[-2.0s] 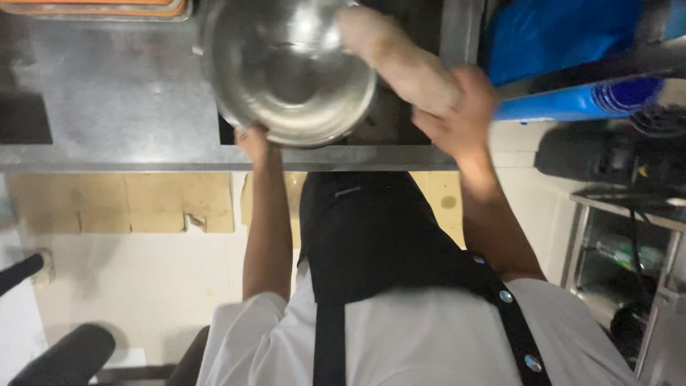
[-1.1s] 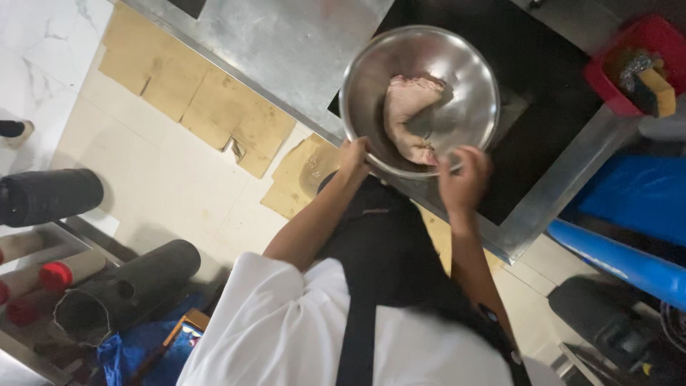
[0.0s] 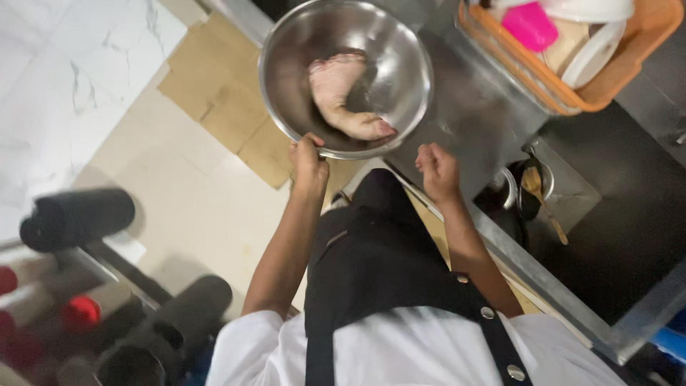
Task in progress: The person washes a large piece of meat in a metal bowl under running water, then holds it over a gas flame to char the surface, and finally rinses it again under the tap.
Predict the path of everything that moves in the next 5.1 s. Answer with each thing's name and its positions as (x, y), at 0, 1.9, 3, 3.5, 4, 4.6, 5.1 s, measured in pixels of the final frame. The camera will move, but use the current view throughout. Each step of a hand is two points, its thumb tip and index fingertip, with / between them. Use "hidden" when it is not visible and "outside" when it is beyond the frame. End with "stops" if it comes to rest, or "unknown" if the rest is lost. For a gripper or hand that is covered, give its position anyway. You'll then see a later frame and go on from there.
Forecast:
stainless steel bowl: (345, 77) (370, 33) (369, 26) stops
raw pork leg: (337, 96) (369, 39) (369, 31) stops
left hand: (317, 142)/(310, 136) (335, 28)/(319, 25) outside outside outside outside outside

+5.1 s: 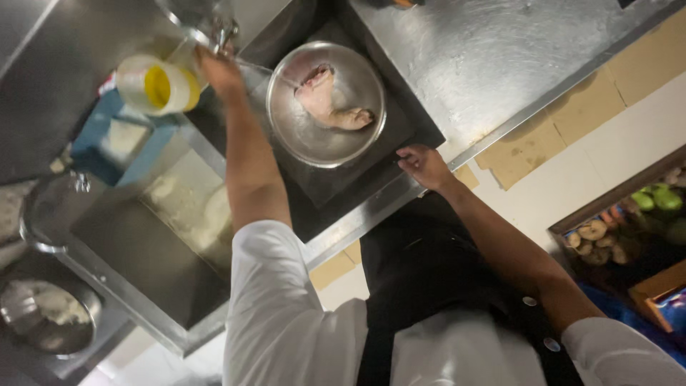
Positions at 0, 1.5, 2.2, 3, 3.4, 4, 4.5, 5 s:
left hand: (219, 38)/(202, 33) outside outside outside outside outside outside outside
right hand: (400, 166)/(400, 153) outside outside outside outside outside outside outside

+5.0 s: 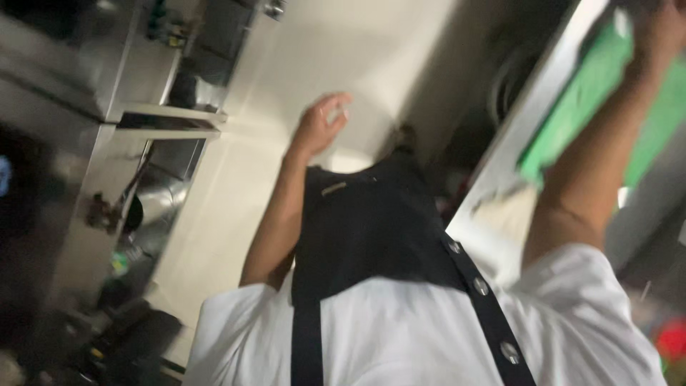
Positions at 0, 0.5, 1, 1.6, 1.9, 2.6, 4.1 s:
left hand: (348, 116)/(350, 99) (391, 101)/(386, 88) (393, 105)/(390, 92) (305, 25)/(307, 14) outside outside outside

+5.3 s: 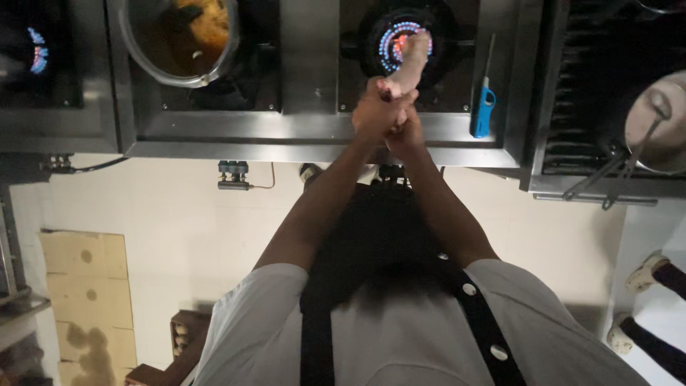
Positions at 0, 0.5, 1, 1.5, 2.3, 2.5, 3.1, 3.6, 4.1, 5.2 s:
raw pork leg: (406, 73) (405, 67) (406, 68) (409, 79) (422, 77) (420, 76) (420, 57) (420, 62) (424, 64) (427, 61)
blue gas lighter: (483, 105) (483, 105) (483, 105) (483, 105) (515, 104) (519, 98) (520, 114) stops
left hand: (411, 98)/(382, 82) (399, 89)/(378, 74) (403, 87)/(380, 74) (402, 96)/(378, 89) (405, 97)/(392, 90) (404, 93)/(389, 88) (433, 93)/(406, 77) (429, 96)/(401, 79) (426, 101)/(400, 75) (408, 92)/(400, 79)
right hand: (409, 99)/(391, 95) (407, 93)/(391, 93) (412, 88)/(397, 92) (430, 95)/(423, 107) (498, 124)/(523, 107) (493, 112)/(514, 94) (427, 82)/(404, 88) (418, 82)/(402, 92) (421, 90)/(407, 97) (433, 95)/(419, 96)

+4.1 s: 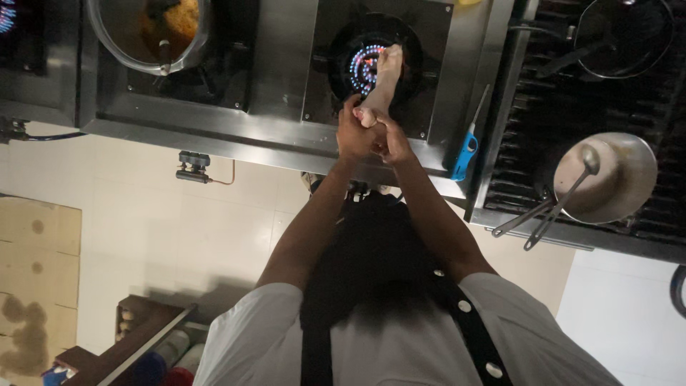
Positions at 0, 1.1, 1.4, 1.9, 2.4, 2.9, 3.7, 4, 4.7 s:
raw pork leg: (383, 88) (388, 85) (389, 85) (392, 86) (390, 85) (392, 88) (390, 88) (388, 87) (401, 83)
left hand: (379, 123)/(358, 95) (368, 111)/(363, 97) (368, 118)/(362, 104) (366, 118)/(366, 117) (366, 112)/(369, 115) (371, 117)/(367, 116) (366, 122)/(364, 122) (362, 121)/(371, 125) (362, 145)/(365, 140)
right hand: (379, 111)/(366, 116) (390, 118)/(378, 117) (390, 120)/(382, 120) (386, 119)/(384, 119) (384, 114)/(385, 117) (388, 112)/(387, 121) (382, 117)/(384, 123) (380, 118)/(382, 124) (407, 105)/(420, 98)

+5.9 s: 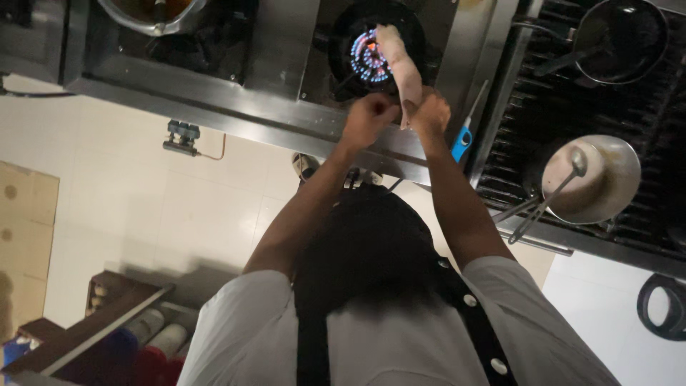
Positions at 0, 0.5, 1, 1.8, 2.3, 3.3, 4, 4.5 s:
left hand: (396, 111)/(390, 110) (362, 158)/(362, 149) (368, 150)/(372, 139) (369, 149)/(374, 138) (369, 146)/(373, 138) (373, 127)/(378, 118) (365, 137)/(369, 128) (362, 137)/(364, 130)

